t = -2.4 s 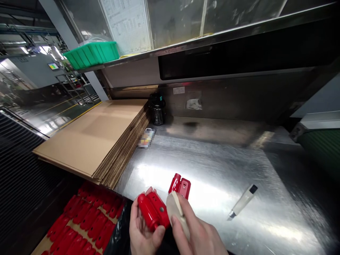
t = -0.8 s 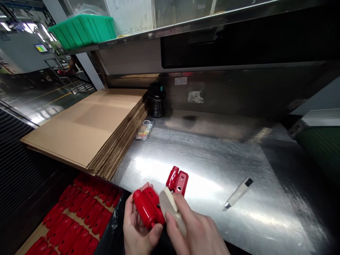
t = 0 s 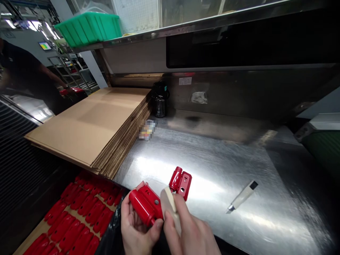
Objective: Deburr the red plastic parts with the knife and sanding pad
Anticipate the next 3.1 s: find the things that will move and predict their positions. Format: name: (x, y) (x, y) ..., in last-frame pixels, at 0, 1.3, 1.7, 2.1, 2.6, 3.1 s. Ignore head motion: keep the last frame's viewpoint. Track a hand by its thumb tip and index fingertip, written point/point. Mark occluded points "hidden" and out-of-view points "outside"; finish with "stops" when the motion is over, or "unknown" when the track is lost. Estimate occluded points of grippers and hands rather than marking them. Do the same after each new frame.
red plastic part: (147, 205) (140, 174) stops
red plastic part: (181, 183) (181, 183) (184, 183) (185, 207) (165, 189) (161, 192)
beige half-round sanding pad: (170, 208) hidden (218, 223) (193, 207) (184, 202) (180, 199)
left hand: (158, 213)/(135, 191) (145, 184)/(142, 153) (173, 197)/(179, 160) (180, 243)/(159, 177) (166, 198)/(152, 172) (166, 198)/(147, 177)

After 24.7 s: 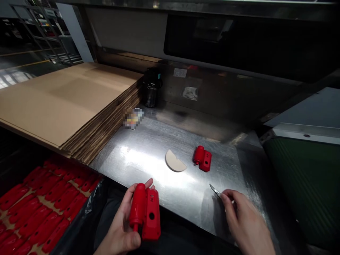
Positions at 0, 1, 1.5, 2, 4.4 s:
red plastic part: (145, 212) (128, 199) (126, 201) (129, 199) (152, 168)
beige half-round sanding pad: (174, 162) (157, 211) (151, 209) (154, 204) (182, 175)
white-handled knife: (220, 196) (237, 213) stops
left hand: (134, 235)/(140, 184) (136, 212)/(119, 180) (138, 218)/(120, 182) (139, 216)/(121, 181) (172, 233)/(174, 221)
right hand: (223, 195)/(223, 197) (157, 204)/(156, 206) (148, 209)/(149, 213) (149, 209)/(149, 213) (198, 177)/(209, 150)

